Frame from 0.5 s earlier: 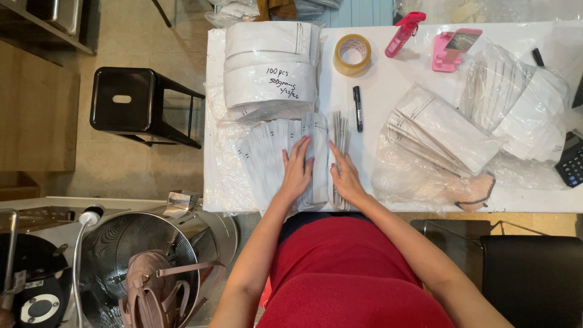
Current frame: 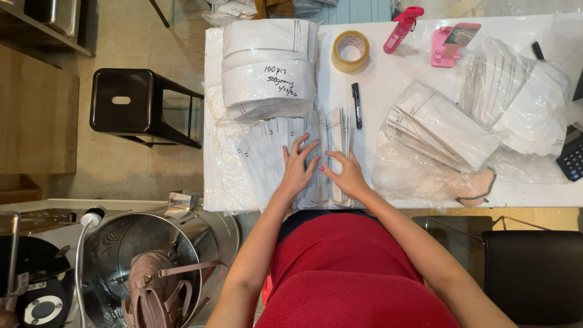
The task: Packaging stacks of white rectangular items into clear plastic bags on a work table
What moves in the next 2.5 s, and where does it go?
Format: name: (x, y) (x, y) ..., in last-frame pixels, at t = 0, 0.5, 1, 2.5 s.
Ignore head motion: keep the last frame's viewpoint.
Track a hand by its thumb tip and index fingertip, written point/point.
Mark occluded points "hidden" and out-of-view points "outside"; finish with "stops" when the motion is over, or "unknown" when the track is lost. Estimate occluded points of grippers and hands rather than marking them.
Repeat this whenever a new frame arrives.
right hand: (320, 166)/(325, 151) (331, 163)/(332, 155) (342, 163)/(332, 141) (322, 166)/(327, 152)

